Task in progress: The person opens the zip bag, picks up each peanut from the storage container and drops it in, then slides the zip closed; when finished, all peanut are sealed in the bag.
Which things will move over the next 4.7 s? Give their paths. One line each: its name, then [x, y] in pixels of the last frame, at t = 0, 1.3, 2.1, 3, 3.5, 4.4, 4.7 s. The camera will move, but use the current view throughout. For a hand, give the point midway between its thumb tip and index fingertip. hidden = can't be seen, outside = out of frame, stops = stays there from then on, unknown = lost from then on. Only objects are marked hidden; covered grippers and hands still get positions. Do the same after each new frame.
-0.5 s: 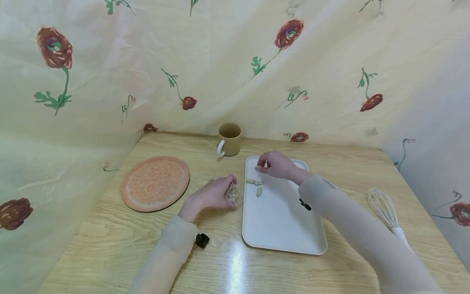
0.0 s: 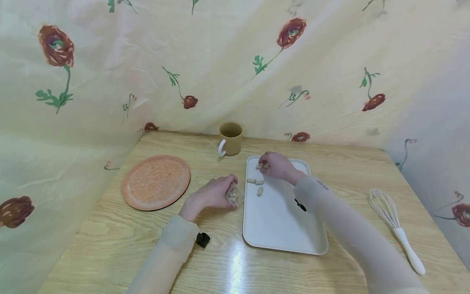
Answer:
peanut in shell: [259, 167] [260, 169] [249, 180] hidden hidden hidden hidden
right hand: [267, 167] [268, 168] [258, 182] [244, 199] [243, 200] [250, 186] [262, 174]

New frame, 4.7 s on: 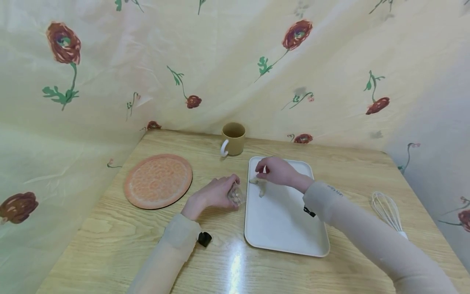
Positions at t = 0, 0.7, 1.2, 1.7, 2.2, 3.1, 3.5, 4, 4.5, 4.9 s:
peanut in shell: [261, 184] [261, 184] [261, 188] [260, 188] [260, 187] [242, 190] hidden hidden hidden hidden
right hand: [264, 176] [271, 177] [269, 184] [270, 187] [270, 187] [252, 190] [247, 199] [246, 202] [245, 201] [250, 191]

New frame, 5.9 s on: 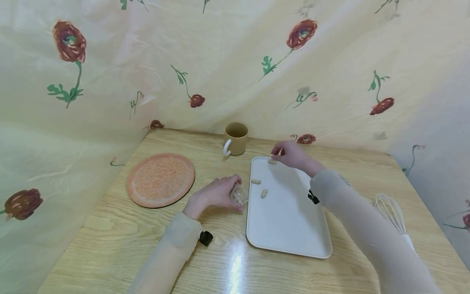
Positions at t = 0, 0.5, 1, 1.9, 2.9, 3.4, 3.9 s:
peanut in shell: [272, 162] [272, 161] [271, 162] [255, 178] hidden hidden hidden
right hand: [280, 157] [281, 160] [280, 163] [265, 179] [250, 198] [251, 198] [255, 191]

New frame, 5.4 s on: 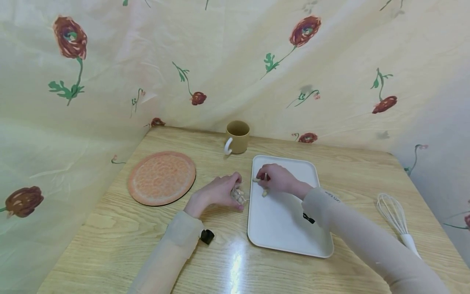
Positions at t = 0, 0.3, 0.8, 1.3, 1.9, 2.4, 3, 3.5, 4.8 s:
peanut in shell: [257, 180] [257, 180] [257, 179] [246, 188] hidden hidden hidden hidden hidden
right hand: [266, 182] [267, 182] [266, 181] [256, 190] [250, 196] [250, 196] [255, 190] [270, 184] [271, 193]

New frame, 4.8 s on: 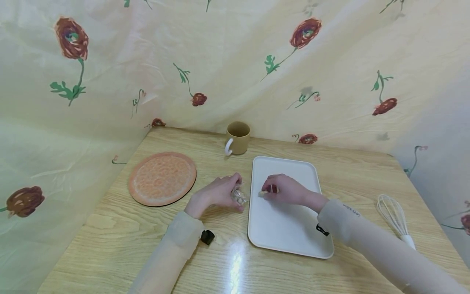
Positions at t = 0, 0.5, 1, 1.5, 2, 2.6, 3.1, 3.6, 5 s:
clear plastic zip bag: [239, 196] [239, 195] [238, 196] [238, 195] [238, 195] [238, 195] [237, 196] [235, 198] [233, 210]
peanut in shell: [262, 194] [251, 190] hidden hidden hidden hidden hidden hidden hidden
left hand: [250, 197] [251, 196] [251, 196] [251, 196] [251, 196] [251, 195] [251, 195] [250, 192] [236, 188]
right hand: [271, 194] [259, 192] [249, 194] [249, 193] [251, 193] [253, 197] [251, 203] [256, 202] [258, 190]

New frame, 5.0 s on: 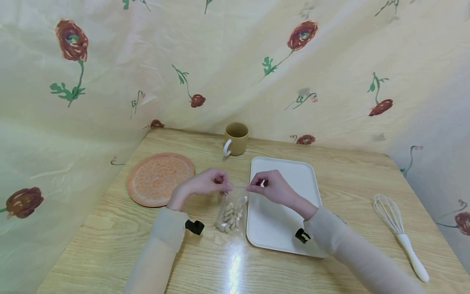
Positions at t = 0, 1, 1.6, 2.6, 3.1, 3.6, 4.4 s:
left hand: [235, 189] [246, 183] [248, 180] [248, 185] [249, 186] [242, 188] [234, 186]
right hand: [256, 190] [257, 179] [251, 180] [252, 184] [250, 185] stops

